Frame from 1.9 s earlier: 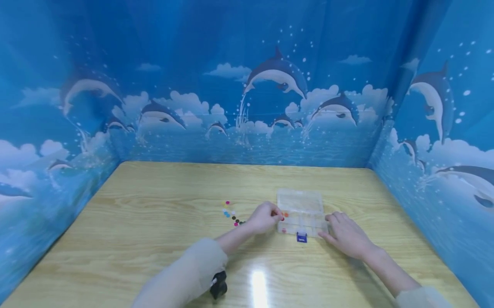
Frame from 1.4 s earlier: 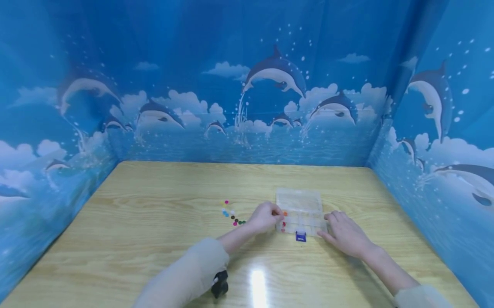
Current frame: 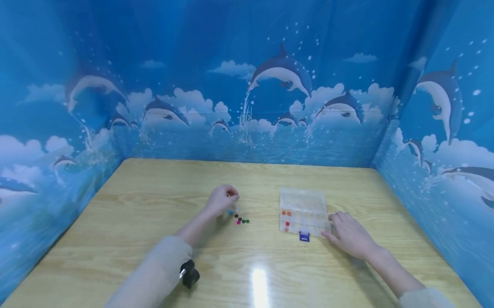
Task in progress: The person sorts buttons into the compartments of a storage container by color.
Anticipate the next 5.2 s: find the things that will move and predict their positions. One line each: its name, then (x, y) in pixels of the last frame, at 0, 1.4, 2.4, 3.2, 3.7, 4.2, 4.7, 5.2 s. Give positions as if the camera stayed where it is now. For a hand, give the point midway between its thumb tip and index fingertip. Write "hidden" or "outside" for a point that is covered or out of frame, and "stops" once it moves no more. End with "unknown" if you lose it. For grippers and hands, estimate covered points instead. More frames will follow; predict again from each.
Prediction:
yellow button: (226, 202) (226, 202) (226, 202) (226, 202) (226, 202) (232, 198) (247, 196) (263, 200)
left hand: (238, 198) (224, 198) (224, 200) (224, 201) (223, 202) (230, 199) (245, 196) (261, 200)

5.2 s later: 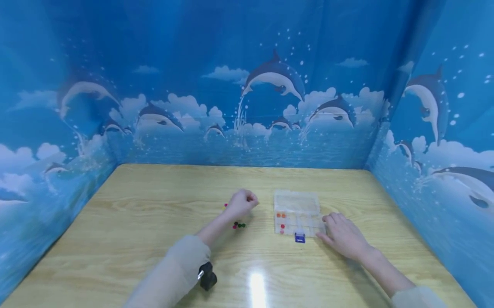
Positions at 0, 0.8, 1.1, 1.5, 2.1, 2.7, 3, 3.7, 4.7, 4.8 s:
yellow button: (259, 203) (284, 215) (287, 217) (291, 218) (295, 223) (293, 227) stops
left hand: (256, 203) (281, 217) (286, 218) (291, 219) (295, 221) (290, 217) (285, 214) (256, 202) (223, 201) (223, 203)

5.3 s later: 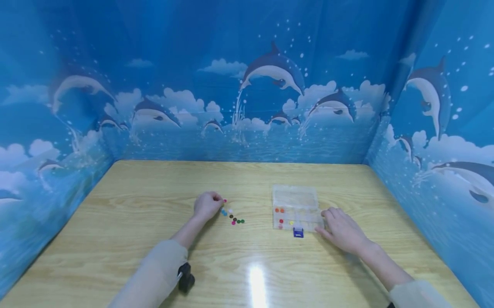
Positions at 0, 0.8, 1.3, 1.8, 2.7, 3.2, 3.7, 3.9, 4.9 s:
yellow button: (223, 205) (223, 205) (223, 206) (224, 204) (234, 195) (243, 197) (255, 199) (261, 199) (279, 207)
left hand: (221, 203) (222, 204) (222, 207) (222, 205) (233, 194) (242, 197) (253, 200) (260, 200) (277, 208)

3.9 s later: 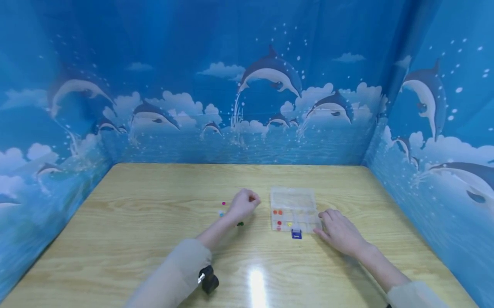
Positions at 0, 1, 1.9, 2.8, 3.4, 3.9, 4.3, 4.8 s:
yellow button: (260, 201) (278, 208) (287, 211) (290, 218) (289, 223) stops
left hand: (258, 202) (275, 210) (286, 211) (290, 216) (274, 209) (253, 204) (238, 205) (226, 208)

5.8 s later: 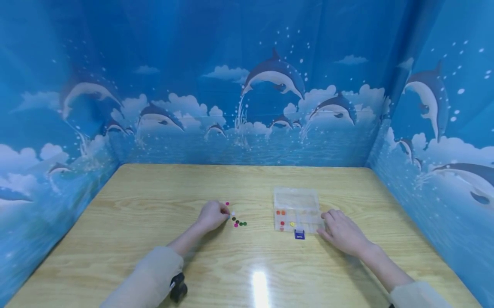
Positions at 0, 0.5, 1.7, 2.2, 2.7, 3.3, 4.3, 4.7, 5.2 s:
light blue button: (228, 216) (229, 215) (236, 209) (246, 206) (261, 205) (274, 206) (288, 207) (291, 209) hidden
left hand: (229, 217) (229, 217) (234, 209) (245, 205) (259, 204) (273, 206) (287, 207) (290, 209) (291, 210)

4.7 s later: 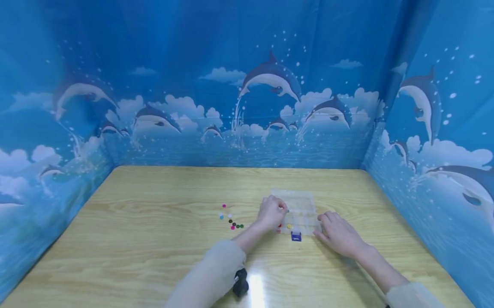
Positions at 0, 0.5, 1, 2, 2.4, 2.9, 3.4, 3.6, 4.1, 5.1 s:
left hand: (287, 211) (287, 212) (278, 208) (242, 206) (231, 210) (224, 212) (221, 216) stops

